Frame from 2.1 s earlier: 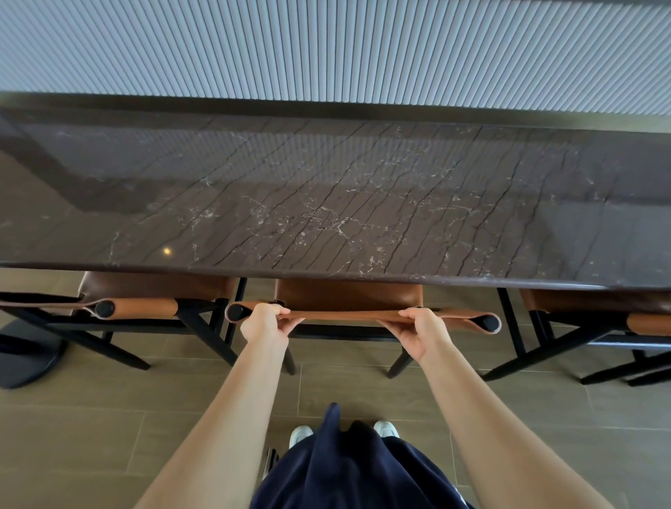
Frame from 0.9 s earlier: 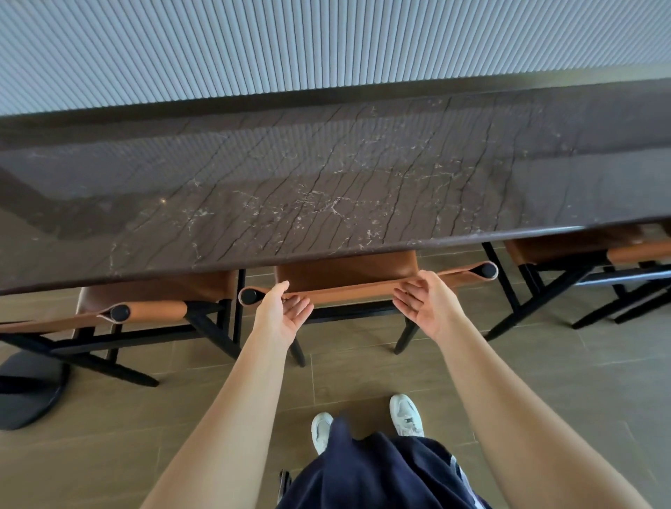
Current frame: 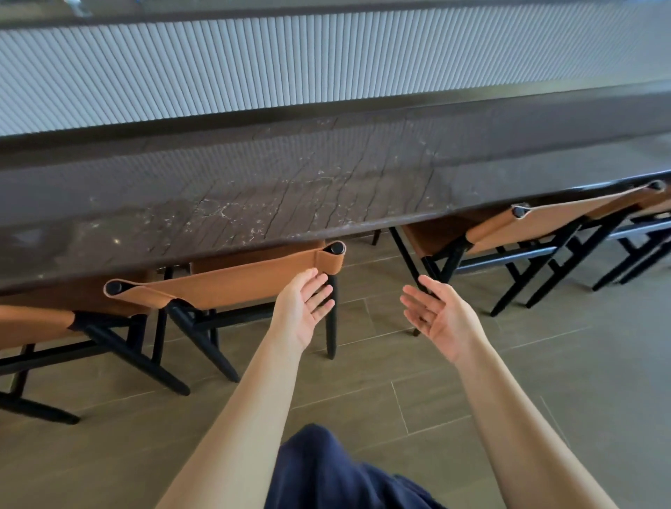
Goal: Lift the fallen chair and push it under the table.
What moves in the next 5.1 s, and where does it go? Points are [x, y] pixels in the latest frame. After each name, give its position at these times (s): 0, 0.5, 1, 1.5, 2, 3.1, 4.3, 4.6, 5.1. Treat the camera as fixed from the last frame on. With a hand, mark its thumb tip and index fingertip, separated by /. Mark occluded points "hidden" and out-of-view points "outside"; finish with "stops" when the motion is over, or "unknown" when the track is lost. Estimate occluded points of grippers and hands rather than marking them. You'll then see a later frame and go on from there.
tan leather chair with black frame: [508, 236] [508, 236] [508, 236] [508, 236] [508, 236] [494, 252] [435, 257] [434, 257] [447, 261]
left hand: [314, 273]/[324, 271] [435, 251]/[442, 255] [514, 211]/[519, 220] [563, 205]/[556, 219] [564, 200]/[550, 217] [540, 212]/[527, 210] [442, 233]/[430, 230] [435, 233]/[423, 231] [444, 240]/[428, 240]
right hand: [431, 285]/[422, 280] [544, 287]/[531, 280] [595, 246]/[582, 245] [635, 224]/[618, 224] [634, 204]/[613, 209] [593, 205]/[582, 202] [508, 219]/[501, 215] [506, 219]/[498, 215] [519, 229]/[511, 222]

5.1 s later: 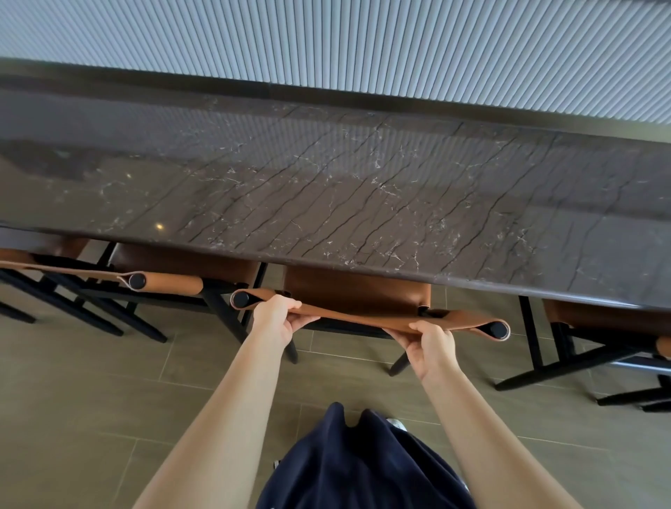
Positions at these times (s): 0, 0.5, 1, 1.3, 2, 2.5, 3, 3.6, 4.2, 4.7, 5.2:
tan leather chair with black frame: [359, 318] [354, 312] [362, 317] [371, 310] [364, 316] [360, 307] [353, 301] stops
left hand: [299, 308]/[293, 298] [294, 302]/[290, 291] [304, 309]/[297, 298] [317, 303]/[308, 291] [308, 314]/[302, 300] [304, 298]/[298, 285] [316, 298]/[316, 299] [541, 432]/[550, 410] outside outside outside
right hand: [409, 329]/[417, 313] [403, 323]/[412, 308] [411, 331]/[417, 317] [424, 316]/[431, 306] [416, 324]/[421, 312] [408, 310]/[413, 303] [451, 318]/[434, 319] outside outside outside outside

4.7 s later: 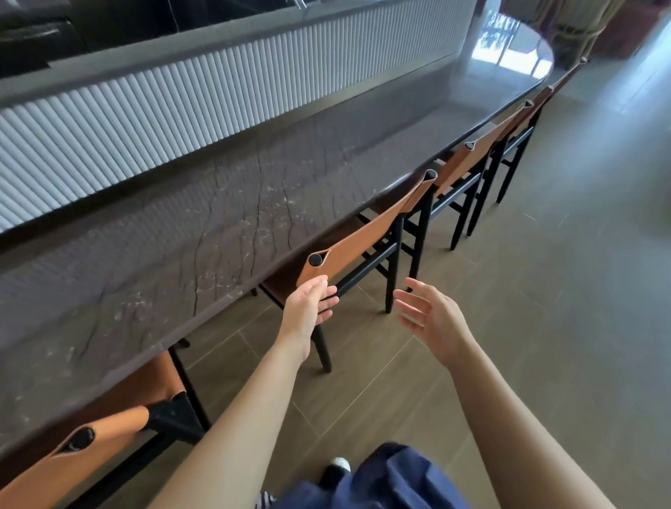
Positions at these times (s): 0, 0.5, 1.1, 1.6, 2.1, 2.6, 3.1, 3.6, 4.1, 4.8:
tan leather chair with black frame: [351, 252] [351, 252] [351, 252] [354, 252] [355, 263] [331, 292] [295, 309] [292, 308] [284, 303] [284, 303]
left hand: [324, 278]/[328, 275] [365, 245]/[364, 247] [342, 232]/[337, 248] [334, 236]/[330, 248] [341, 251]/[328, 252] [303, 292]/[287, 295] [254, 318]/[241, 315] [248, 316]/[239, 310] [239, 305]/[240, 311] [327, 261]/[327, 259]
right hand: [415, 284]/[404, 280] [436, 233]/[427, 236] [412, 212]/[405, 220] [392, 197]/[389, 204] [394, 212]/[389, 210] [369, 246]/[364, 241] [328, 264]/[327, 256] [323, 262]/[321, 257] [330, 250]/[326, 256] [398, 228]/[389, 226]

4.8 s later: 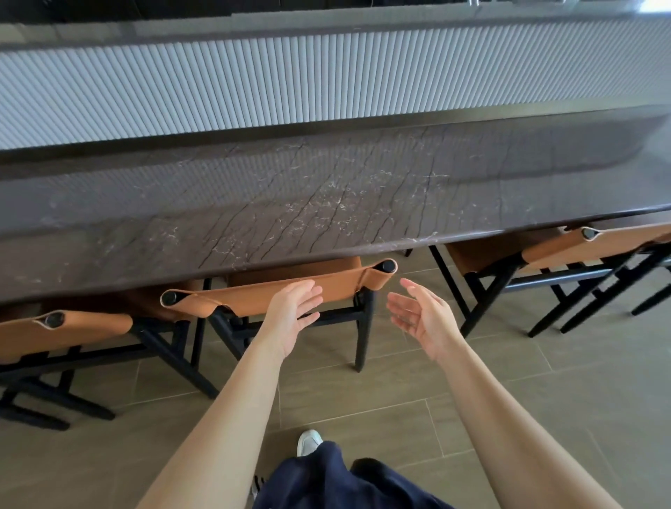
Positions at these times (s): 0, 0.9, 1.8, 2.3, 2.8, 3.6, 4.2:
tan leather chair with black frame: [545, 257] [545, 257] [545, 257] [545, 257] [545, 257] [534, 276] [534, 277]
left hand: [312, 285]/[318, 283] [553, 319]/[554, 314] [626, 246]/[623, 253] [640, 235]/[627, 244] [630, 224]/[609, 238] [612, 233]/[606, 229] [613, 235]/[603, 228]
right hand: [411, 290]/[403, 283] [664, 383]/[651, 370] outside outside outside [662, 227]/[651, 227] [662, 232]/[649, 229]

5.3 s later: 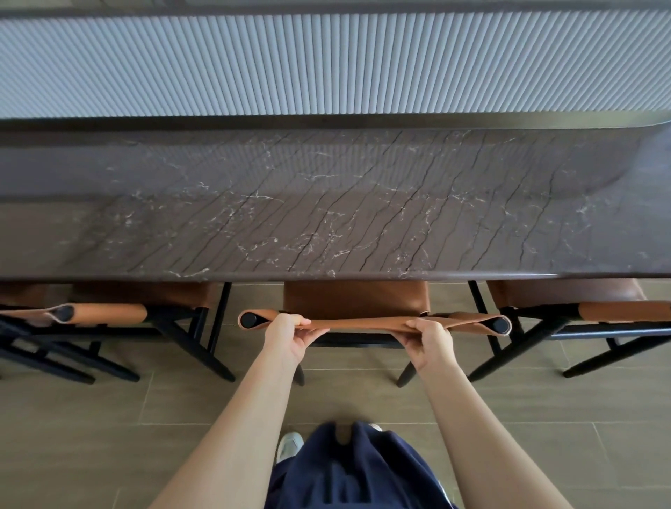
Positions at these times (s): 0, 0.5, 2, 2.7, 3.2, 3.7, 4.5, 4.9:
tan leather chair with black frame: [362, 325] [310, 321] [306, 328] [317, 315] [377, 308] stops
left hand: [311, 326]/[306, 313] [243, 322]/[236, 310] [229, 325]/[227, 310] [246, 310]/[241, 299] [243, 297]/[243, 302] [276, 317]/[285, 317] [511, 389]/[522, 389] [613, 349]/[618, 355]
right hand: [404, 328]/[413, 314] [338, 320]/[349, 305] [327, 333]/[343, 318] [341, 312]/[349, 302] [361, 304]/[356, 310] [408, 348]/[393, 341] [668, 497]/[636, 470] outside

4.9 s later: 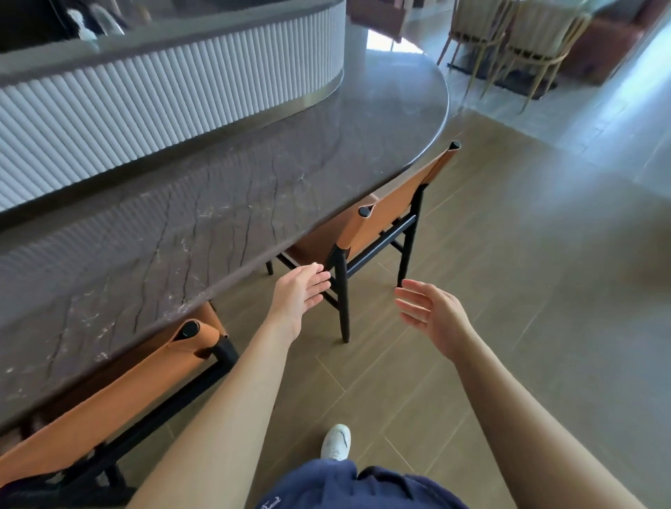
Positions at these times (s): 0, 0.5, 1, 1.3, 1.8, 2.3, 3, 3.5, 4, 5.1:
tan leather chair with black frame: [372, 222] [372, 222] [372, 222] [372, 222] [372, 222] [370, 241] [370, 244] [352, 262] [332, 272] [332, 276]
left hand: [315, 265]/[325, 266] [371, 228]/[379, 236] [406, 198]/[408, 206] [397, 193]/[391, 204] [382, 188]/[376, 206] [375, 200]/[371, 210] [381, 205]/[368, 212] [359, 229]/[348, 231] [323, 242]/[310, 247] [323, 253]/[313, 254]
right hand: [416, 285]/[402, 283] [453, 258]/[440, 255] [485, 210]/[473, 212] [471, 192]/[461, 196] [438, 175]/[432, 179] [421, 165]/[418, 173] [423, 174]/[421, 170] [406, 194]/[404, 188] [380, 205]/[379, 199] [382, 210]/[381, 204]

